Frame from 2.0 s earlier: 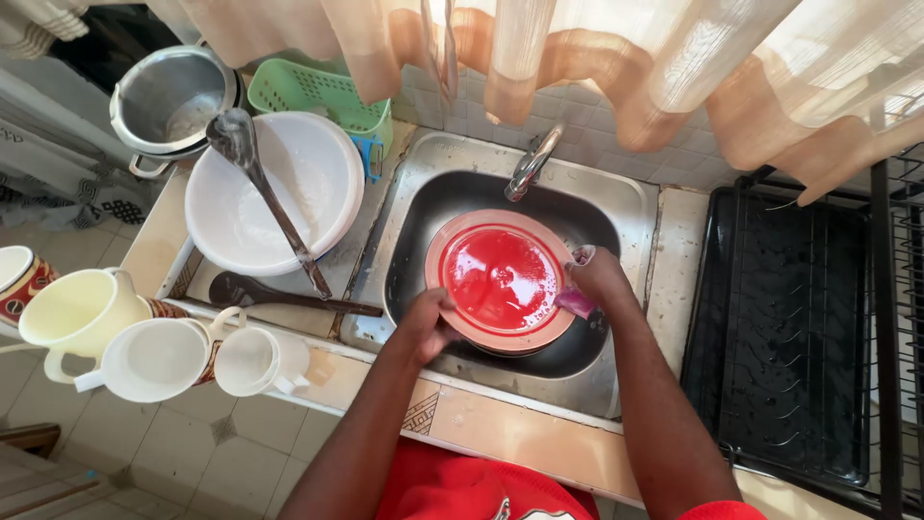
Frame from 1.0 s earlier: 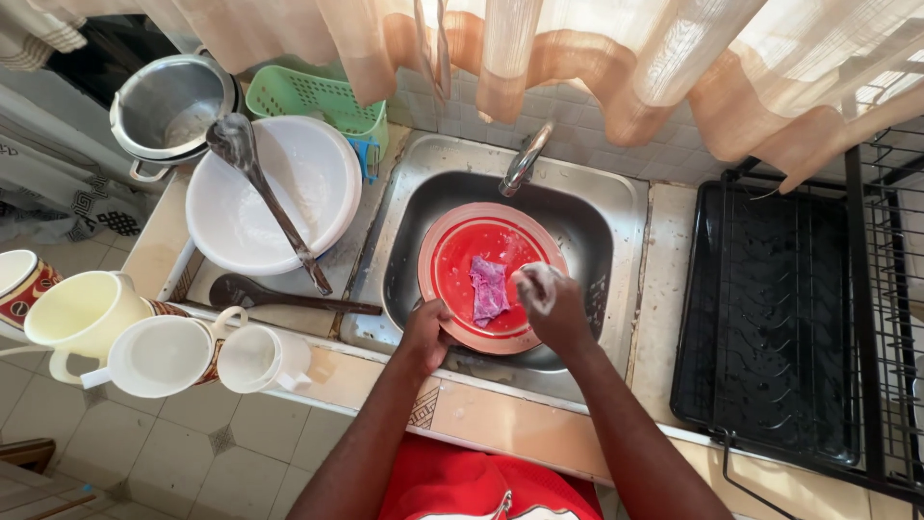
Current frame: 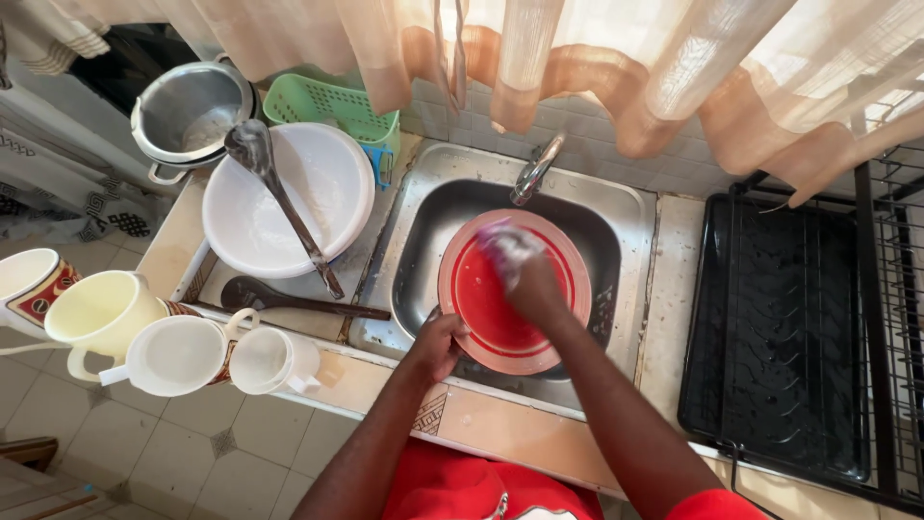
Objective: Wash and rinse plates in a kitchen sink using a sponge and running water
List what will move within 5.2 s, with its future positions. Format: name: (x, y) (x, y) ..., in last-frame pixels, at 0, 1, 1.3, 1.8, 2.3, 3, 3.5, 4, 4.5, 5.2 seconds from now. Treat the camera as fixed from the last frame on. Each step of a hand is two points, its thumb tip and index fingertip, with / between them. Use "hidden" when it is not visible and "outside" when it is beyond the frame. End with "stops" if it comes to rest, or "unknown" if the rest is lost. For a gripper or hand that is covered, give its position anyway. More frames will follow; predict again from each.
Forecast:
red plate with pink rim and cream underside: (513, 290) (522, 293) (525, 293) (525, 293) (529, 301) (526, 295) (510, 285) stops
purple-pink sponge: (500, 244) (466, 278) (482, 251) (453, 301) (462, 276) (459, 311) (455, 328) (549, 304) (471, 237) (506, 244)
right hand: (496, 255)/(487, 241) (471, 285)/(465, 276) (486, 261)/(486, 257) (461, 304)/(454, 290) (462, 270)/(464, 256) (461, 304)/(454, 294) (454, 329)/(450, 315) (554, 314)/(541, 314) (468, 246)/(462, 239) (511, 248)/(501, 242)

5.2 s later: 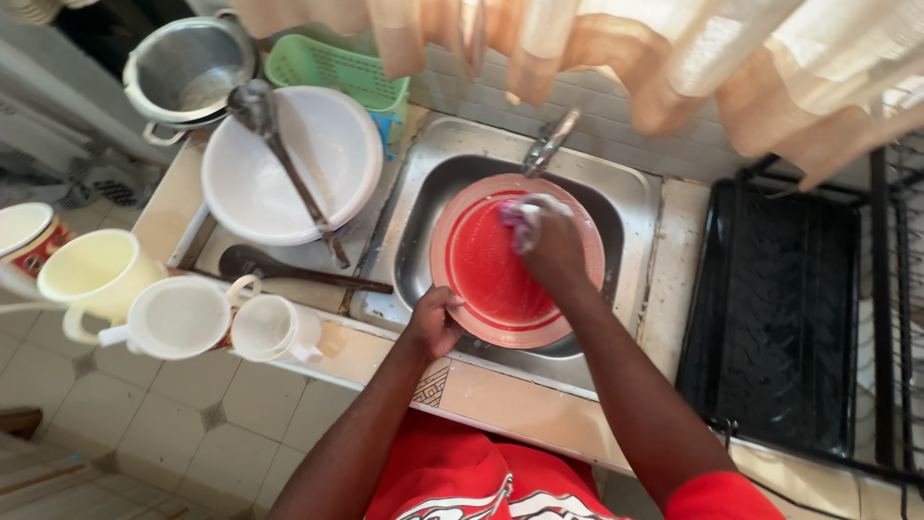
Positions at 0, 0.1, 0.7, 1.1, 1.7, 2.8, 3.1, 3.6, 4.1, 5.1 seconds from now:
red plate with pink rim and cream underside: (517, 261) (516, 259) (517, 261) (524, 268) (517, 258) (529, 279) (532, 282) (538, 286) (537, 284) (526, 275)
purple-pink sponge: (517, 221) (491, 231) (550, 211) (467, 241) (523, 318) (536, 243) (465, 252) (485, 230) (463, 275) (471, 338)
left hand: (461, 303)/(474, 274) (461, 303)/(471, 277) (461, 303)/(473, 274) (466, 309)/(475, 282) (464, 296)/(468, 273) (463, 321)/(464, 296) (470, 322)/(468, 300) (471, 324)/(470, 300) (471, 320)/(477, 290) (458, 282)/(478, 282)
right hand: (521, 226)/(511, 219) (493, 245)/(483, 242) (546, 217)/(548, 213) (471, 247)/(465, 237) (526, 332)/(522, 320) (538, 259)/(527, 245) (470, 268)/(466, 250) (480, 237)/(479, 233) (465, 274)/(465, 269) (476, 347)/(479, 341)

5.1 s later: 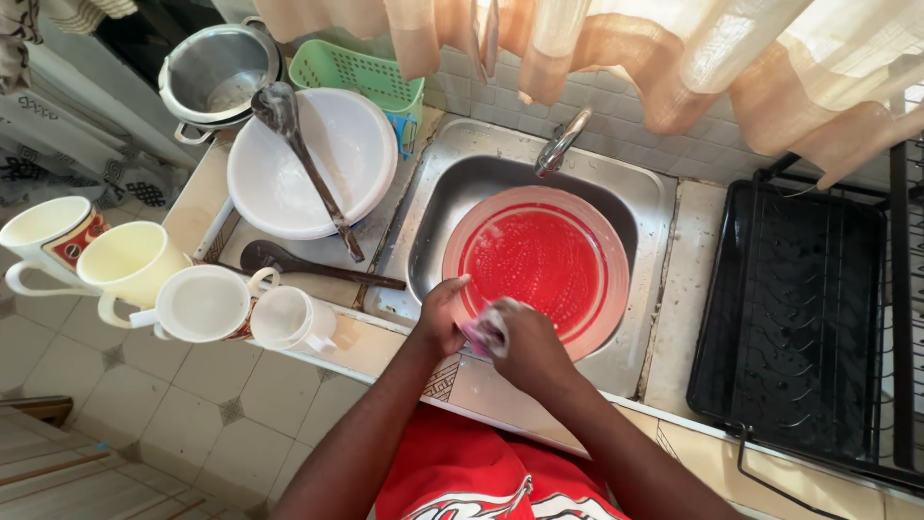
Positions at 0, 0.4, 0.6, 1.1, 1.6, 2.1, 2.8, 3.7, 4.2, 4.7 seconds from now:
purple-pink sponge: (479, 334) (573, 319) (568, 232) (514, 301) (476, 279) (566, 219) (506, 221) (573, 233) (468, 292) (561, 234)
left hand: (468, 279)/(488, 279) (467, 263)/(492, 263) (469, 269)/(493, 269) (453, 260)/(480, 257) (450, 265)/(479, 261) (457, 263)/(485, 262) (459, 267)/(488, 267) (458, 262)/(484, 260) (448, 259)/(484, 259) (459, 264)/(484, 261)
right hand: (485, 342)/(488, 336) (578, 331)/(559, 329) (567, 232)/(565, 228) (522, 334)/(503, 314) (488, 302)/(471, 294) (569, 242)/(561, 222) (510, 229)/(506, 223) (581, 248)/(576, 235) (470, 305)/(469, 294) (572, 247)/(562, 238)

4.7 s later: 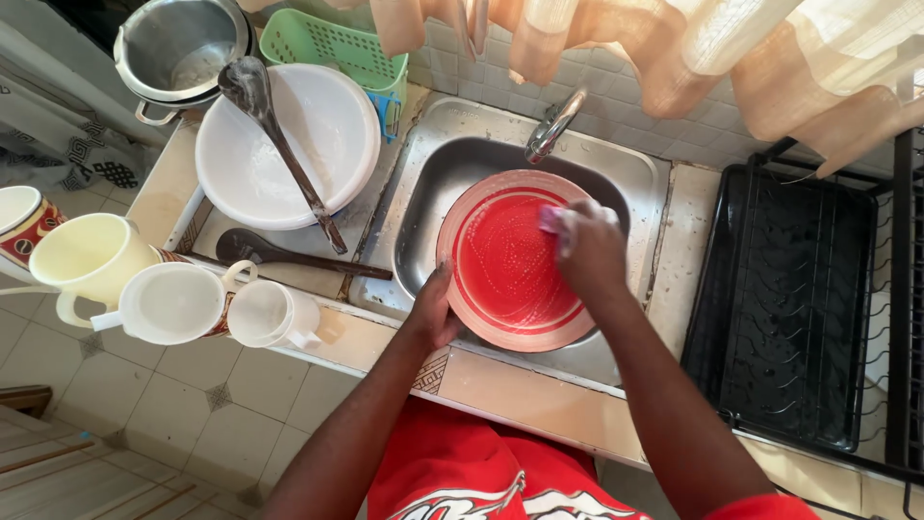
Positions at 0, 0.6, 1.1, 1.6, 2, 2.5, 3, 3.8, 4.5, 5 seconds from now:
red plate with pink rim and cream underside: (524, 260) (525, 262) (528, 265) (523, 261) (540, 285) (544, 283) (533, 277) (545, 313) (556, 299) (519, 276)
purple-pink sponge: (554, 222) (566, 229) (461, 294) (575, 308) (624, 245) (633, 232) (635, 278) (614, 233) hidden hidden
left hand: (448, 256)/(474, 252) (447, 257)/(471, 252) (437, 258)/(483, 254) (436, 258)/(467, 250) (460, 272)/(484, 269) (470, 271)/(472, 264) (456, 276)/(434, 261) (465, 282)/(449, 258) (498, 261)/(496, 247) (443, 286)/(425, 276)
right hand: (565, 236)/(555, 227) (570, 239)/(570, 233) (460, 298)/(459, 291) (578, 317)/(571, 312) (624, 249)/(614, 233) (605, 240)/(601, 226) (596, 300)/(624, 266) (614, 269)/(589, 264) (608, 251)/(608, 228) (576, 296)/(552, 288)

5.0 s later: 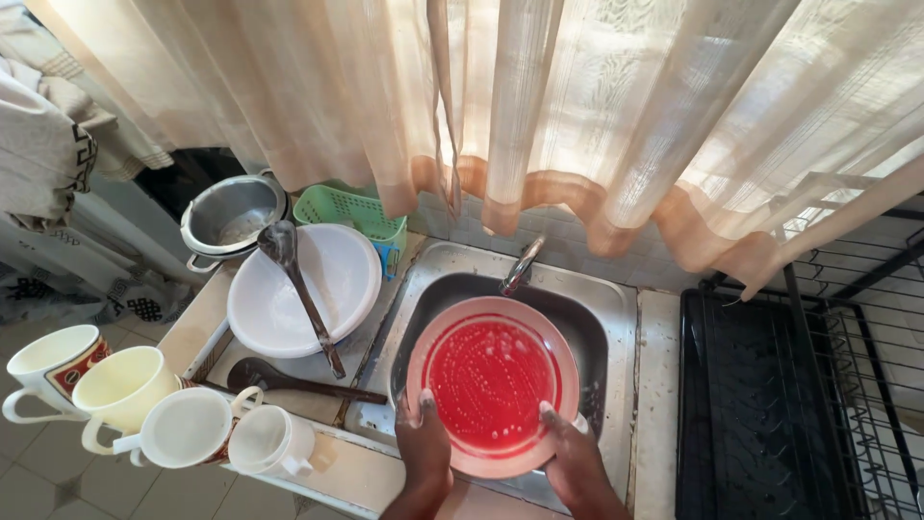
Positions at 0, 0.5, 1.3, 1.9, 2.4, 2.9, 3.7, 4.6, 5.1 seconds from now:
red plate with pink rim and cream underside: (492, 387) (511, 398) (510, 395) (514, 391) (500, 406) (525, 416) (505, 385) (504, 381) (502, 388)
purple-pink sponge: hidden hidden hidden hidden (551, 401) (548, 456) (520, 420) (499, 397) (466, 358)
left hand: (424, 397)/(409, 389) (444, 361)/(431, 351) (440, 364)/(421, 355) (445, 356)/(457, 368) (442, 355)/(476, 356) (461, 392)/(486, 384) (467, 405)/(462, 379) (470, 405)/(462, 383) (474, 410)/(467, 387)
right hand: (543, 404)/(524, 398) (568, 362)/(570, 365) (571, 366)/(563, 366) (572, 378)/(579, 402) (563, 417)/(541, 395) (562, 457)/(530, 464) (509, 427)/(503, 416) (506, 426)/(492, 411) (465, 385)/(458, 369)

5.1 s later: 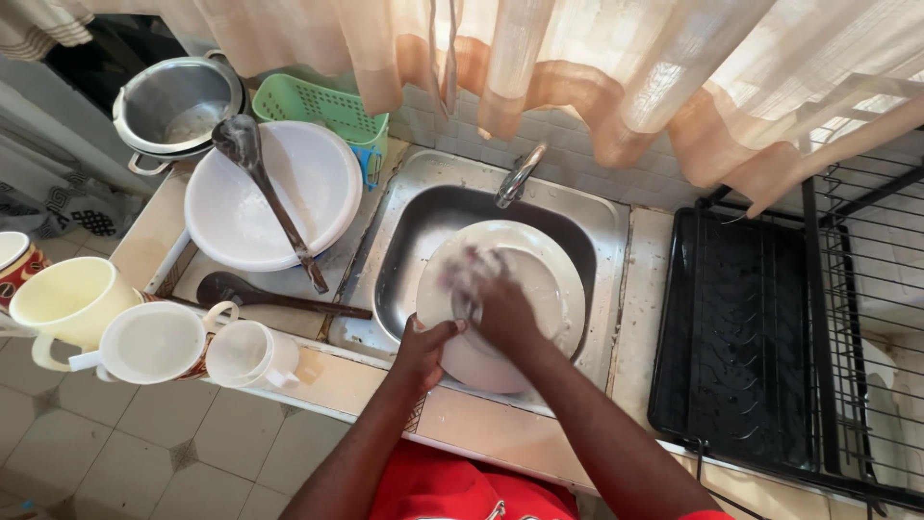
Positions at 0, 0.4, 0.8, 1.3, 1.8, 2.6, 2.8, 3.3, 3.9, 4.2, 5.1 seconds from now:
red plate with pink rim and cream underside: (500, 305) (505, 315) (499, 318) (503, 316) (509, 327) (502, 319) (500, 313) (494, 316) (495, 315) (490, 309) (497, 315)
purple-pink sponge: (462, 274) (473, 246) (491, 244) (533, 247) (454, 265) (474, 249) (486, 239) (487, 236) (476, 234) (486, 229) (420, 282)
left hand: (470, 326)/(462, 304) (471, 331)/(462, 318) (469, 321)/(458, 311) (476, 318)/(464, 299) (476, 327)/(468, 302) (469, 320)/(455, 303) (460, 320)/(448, 308) (458, 311)/(451, 295) (467, 322)/(457, 296) stops
right hand: (461, 302)/(454, 285) (456, 289)/(455, 288) (469, 250)/(476, 250) (528, 250)/(528, 252) (448, 277)/(457, 272) (463, 266)/(466, 255) (473, 240)/(482, 239) (478, 231)/(483, 240) (462, 241)/(466, 237) (476, 250)/(476, 239) (416, 295)/(425, 293)

